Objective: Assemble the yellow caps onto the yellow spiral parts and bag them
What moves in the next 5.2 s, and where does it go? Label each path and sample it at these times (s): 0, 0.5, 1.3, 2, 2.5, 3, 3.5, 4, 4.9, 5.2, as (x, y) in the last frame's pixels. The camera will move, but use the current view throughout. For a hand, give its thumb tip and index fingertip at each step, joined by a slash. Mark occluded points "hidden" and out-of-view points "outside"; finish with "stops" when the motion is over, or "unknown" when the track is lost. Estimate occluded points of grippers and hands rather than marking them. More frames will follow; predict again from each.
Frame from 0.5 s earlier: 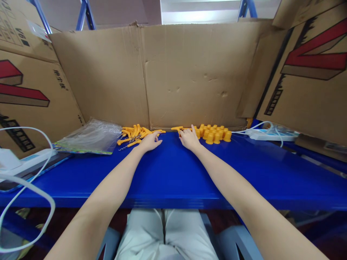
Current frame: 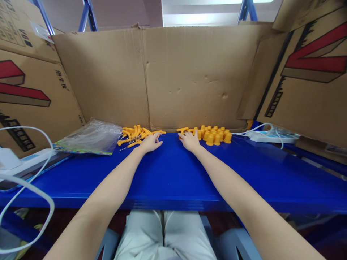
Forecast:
yellow T-handle corkscrew: hidden hidden (148, 134) (150, 136) (153, 134) (158, 140) (159, 143) (158, 144) (162, 142) (162, 142)
yellow bell-shaped cap: hidden (202, 137) (182, 144) (179, 141) (179, 142) (177, 141) (172, 144) (175, 143) stops
left hand: (162, 142)/(162, 135) (162, 142)/(162, 137) (151, 141)/(152, 138) (154, 138)/(156, 138) (157, 130)/(159, 129) (163, 143)/(159, 141) (164, 144)/(158, 141) (165, 145)/(156, 141) (163, 145)/(161, 145) (162, 146)/(162, 142)
right hand: (181, 138)/(179, 135) (201, 135)/(196, 132) (178, 140)/(182, 138) (174, 146)/(178, 141) (174, 146)/(178, 142) (173, 147)/(177, 141) (174, 146)/(171, 143) stops

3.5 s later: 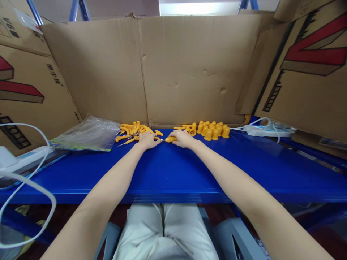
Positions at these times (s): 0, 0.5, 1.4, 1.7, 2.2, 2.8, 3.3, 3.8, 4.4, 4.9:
right hand: (173, 142)/(170, 139) (176, 142)/(171, 139) (173, 140)/(169, 137) (174, 141)/(169, 138) (176, 142)/(173, 135) (175, 131)/(175, 140) (175, 131)/(176, 139) (173, 137)/(173, 137) (173, 137)/(174, 139) (176, 130)/(175, 138)

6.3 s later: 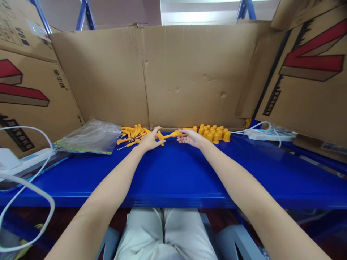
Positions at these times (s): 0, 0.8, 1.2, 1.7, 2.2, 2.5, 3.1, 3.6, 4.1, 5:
yellow T-handle corkscrew: (163, 136) (170, 126) (176, 129) stops
yellow T-handle corkscrew: hidden (159, 137) (159, 137) (159, 137) (158, 137) (160, 139) (161, 140) (160, 140) (164, 142) (165, 144)
yellow bell-shaped cap: (210, 138) (210, 138) (210, 138) (210, 138) (207, 139) (205, 141) (194, 143) (188, 140) (181, 142) (178, 142)
left hand: (164, 141)/(161, 130) (162, 141)/(162, 142) (162, 141)/(162, 143) (160, 140)/(161, 139) (156, 142)/(157, 138) (159, 142)/(161, 138) (160, 143)/(163, 137) (161, 142)/(163, 139) (165, 143)/(163, 144) (166, 145)/(165, 141)
right hand: (178, 131)/(177, 132) (174, 133)/(171, 132) (178, 135)/(175, 134) (196, 125)/(195, 124) (205, 133)/(206, 130) (201, 142)/(200, 138) (189, 144)/(191, 143) (185, 145)/(188, 143) (183, 145)/(181, 142) (179, 146)/(176, 140)

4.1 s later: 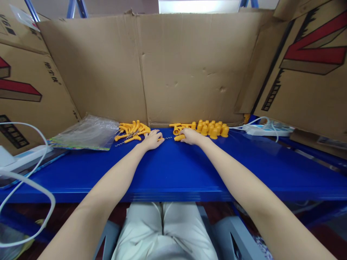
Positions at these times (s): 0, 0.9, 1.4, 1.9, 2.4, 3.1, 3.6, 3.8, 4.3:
right hand: (181, 141)/(179, 138) (178, 141)/(175, 136) (176, 141)/(172, 137) (177, 139)/(178, 139) (175, 136)/(177, 136) (175, 139)/(177, 136) (175, 134)/(178, 140) stops

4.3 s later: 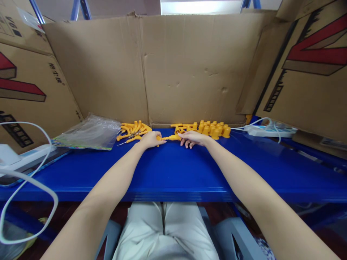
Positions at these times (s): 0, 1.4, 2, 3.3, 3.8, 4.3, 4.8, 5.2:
yellow T-handle corkscrew: (163, 139) (163, 138) (162, 138) (162, 135) (169, 119) (170, 126) stops
yellow bell-shaped cap: (175, 137) (176, 138) (175, 137) (175, 133) (176, 123) (172, 132) stops
left hand: (166, 142)/(160, 140) (167, 142)/(161, 139) (166, 142)/(160, 138) (167, 140)/(162, 130) (162, 136)/(160, 138) stops
right hand: (177, 135)/(180, 141) (177, 131)/(181, 142) (180, 126)/(180, 142) (177, 132)/(177, 129) (173, 123)/(172, 119) (169, 135)/(169, 132) (171, 133)/(167, 132) (182, 122)/(181, 121)

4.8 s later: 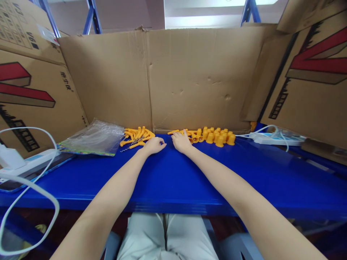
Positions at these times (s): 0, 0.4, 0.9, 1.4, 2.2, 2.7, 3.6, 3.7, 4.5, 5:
yellow bell-shaped cap: hidden hidden (201, 134) (200, 127) (183, 143) (182, 142) (179, 144) stops
yellow T-handle corkscrew: hidden hidden (150, 134) (152, 136) (154, 140) (157, 127) (161, 136) (161, 136) (162, 139) (167, 144)
left hand: (165, 144)/(164, 146) (166, 145)/(165, 146) (165, 144)/(164, 146) (155, 144)/(156, 140) (154, 140)/(155, 137) (157, 131)/(155, 123) (160, 127)/(155, 128) (160, 128)/(157, 128) (160, 133)/(159, 132) (168, 149)/(165, 133)
right hand: (174, 140)/(170, 138) (185, 129)/(184, 127) (199, 135)/(196, 131) (202, 126)/(200, 122) (180, 148)/(182, 144) (178, 147)/(181, 143) (180, 147)/(178, 144) stops

